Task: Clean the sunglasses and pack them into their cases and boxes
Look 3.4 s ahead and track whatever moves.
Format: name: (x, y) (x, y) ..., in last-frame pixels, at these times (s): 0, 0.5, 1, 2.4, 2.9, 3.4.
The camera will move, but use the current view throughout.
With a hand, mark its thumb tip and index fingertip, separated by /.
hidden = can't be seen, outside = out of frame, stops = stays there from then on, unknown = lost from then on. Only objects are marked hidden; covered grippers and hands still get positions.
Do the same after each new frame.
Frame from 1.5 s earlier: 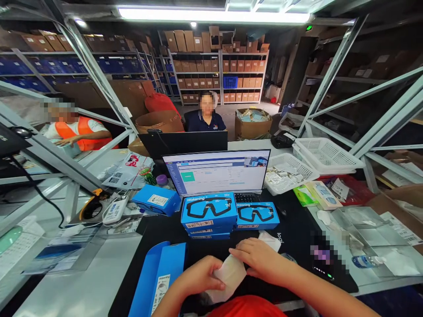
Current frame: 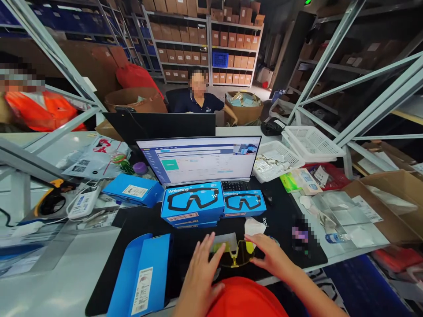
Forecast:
yellow sunglasses lens: (234, 253) (229, 262) (221, 252) (229, 235) (227, 235) (228, 239)
translucent white lens sleeve: (224, 242) (210, 252) stops
white cleaning cloth: (254, 228) (254, 233) (252, 237) (232, 260) (230, 257) (230, 262)
left hand: (212, 280)/(221, 246) (223, 280)/(227, 270) (221, 268)/(218, 260) (226, 254)/(224, 248) (228, 261)/(226, 258) (226, 263)/(226, 260)
right hand: (253, 259)/(243, 237) (254, 243)/(251, 235) (259, 231)/(256, 231) (234, 257)/(249, 260) (231, 247)/(248, 251) (229, 249)/(249, 256)

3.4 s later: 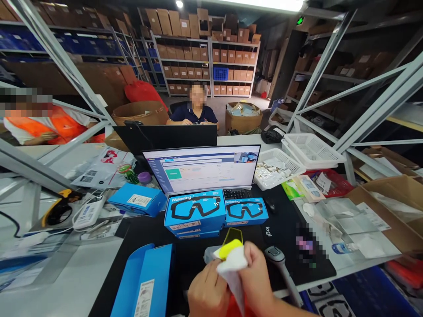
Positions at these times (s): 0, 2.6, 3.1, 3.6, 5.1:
yellow sunglasses lens: (231, 246) (226, 267) (228, 280) (230, 293) (222, 253)
white cleaning cloth: (233, 269) (239, 266) (227, 293) (251, 294) (229, 261)
left hand: (229, 270)/(228, 268) (217, 286)/(220, 294) unknown
right hand: (232, 257)/(251, 263) (240, 263)/(256, 250) (231, 290)/(241, 279) (246, 291)/(263, 272) (233, 242)/(247, 248)

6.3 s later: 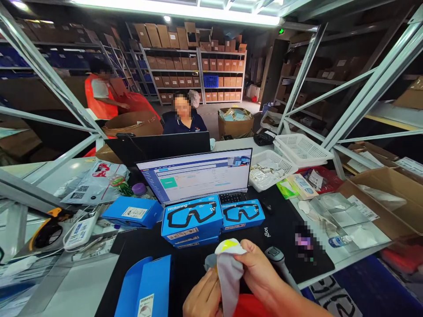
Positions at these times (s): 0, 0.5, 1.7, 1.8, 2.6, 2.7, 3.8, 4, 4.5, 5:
yellow sunglasses lens: (227, 247) (222, 277) (215, 314) (218, 314) (236, 313) (229, 315) (228, 256) (223, 249) (221, 246) (223, 244)
white cleaning cloth: (229, 271) (260, 231) (231, 293) (239, 300) (249, 302) (244, 301) (238, 252) (230, 255) (227, 256) (226, 254)
left hand: (216, 288)/(224, 277) (211, 294)/(217, 291) (218, 295)/(223, 298) (223, 300)/(224, 299) outside/(232, 308) (238, 311)/(233, 306) (222, 271)/(224, 273) (220, 268)/(219, 266) stops
right hand: (233, 258)/(250, 259) (262, 230)/(263, 220) (242, 287)/(236, 294) (244, 292)/(243, 309) (237, 298)/(250, 286) (234, 293)/(244, 285) (234, 255)/(249, 268) (220, 269)/(242, 278) (221, 257)/(241, 268) (223, 258)/(241, 271)

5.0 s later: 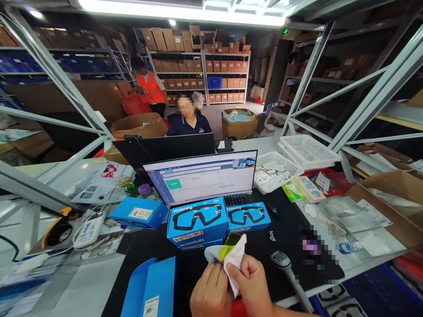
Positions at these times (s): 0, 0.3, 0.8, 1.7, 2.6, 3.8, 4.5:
yellow sunglasses lens: (229, 248) (235, 261) (237, 263) (250, 273) (231, 258) hidden (239, 292)
white cleaning cloth: (232, 259) (237, 250) (239, 252) (248, 257) (240, 269) (233, 299) (257, 299)
left hand: (226, 273)/(227, 269) (234, 281)/(233, 274) (235, 285)/(232, 279) (235, 293)/(237, 290) (222, 293)/(224, 278) (228, 291)/(232, 296) (229, 291)/(233, 285)
right hand: (230, 263)/(248, 276) (242, 242)/(255, 254) (245, 241)/(258, 254) (254, 236)/(266, 252) (243, 265)/(261, 266) outside/(247, 303) outside/(262, 293)

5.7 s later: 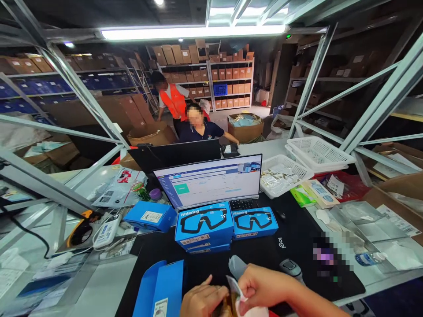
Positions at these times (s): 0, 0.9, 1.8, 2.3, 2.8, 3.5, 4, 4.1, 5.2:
yellow sunglasses lens: (230, 304) (227, 285) (251, 272) (290, 261) (285, 266) (262, 264) (255, 283) (253, 288) (237, 284)
translucent white lens sleeve: (238, 266) (238, 266) (243, 264) (245, 264) (252, 258) (235, 266) (226, 287) (222, 291) (218, 297)
white cleaning cloth: (247, 304) (266, 255) (270, 252) stops
right hand: outside/(255, 299) (268, 262)/(269, 259) (265, 284)/(248, 252) (300, 284)/(296, 256) (308, 298)/(293, 269) (282, 302)/(270, 266) (272, 314)/(259, 277) (269, 316)/(257, 281) (252, 279)/(231, 269)

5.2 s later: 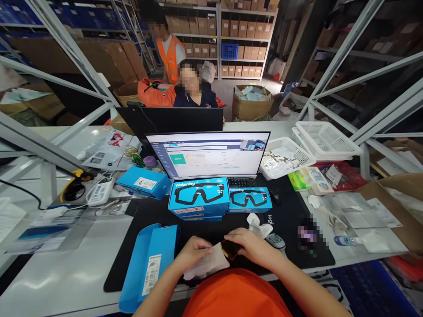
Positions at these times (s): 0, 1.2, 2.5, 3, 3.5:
yellow sunglasses lens: (226, 252) (221, 251) (193, 271) (206, 251) (205, 258)
left hand: (215, 250)/(216, 254) (213, 242)/(213, 245) (180, 248)/(186, 243) (198, 248)/(204, 246) (197, 249)/(202, 248)
right hand: (240, 250)/(221, 239) (235, 250)/(217, 227) (197, 266)/(199, 271) (209, 242)/(209, 248) (209, 252)/(207, 237)

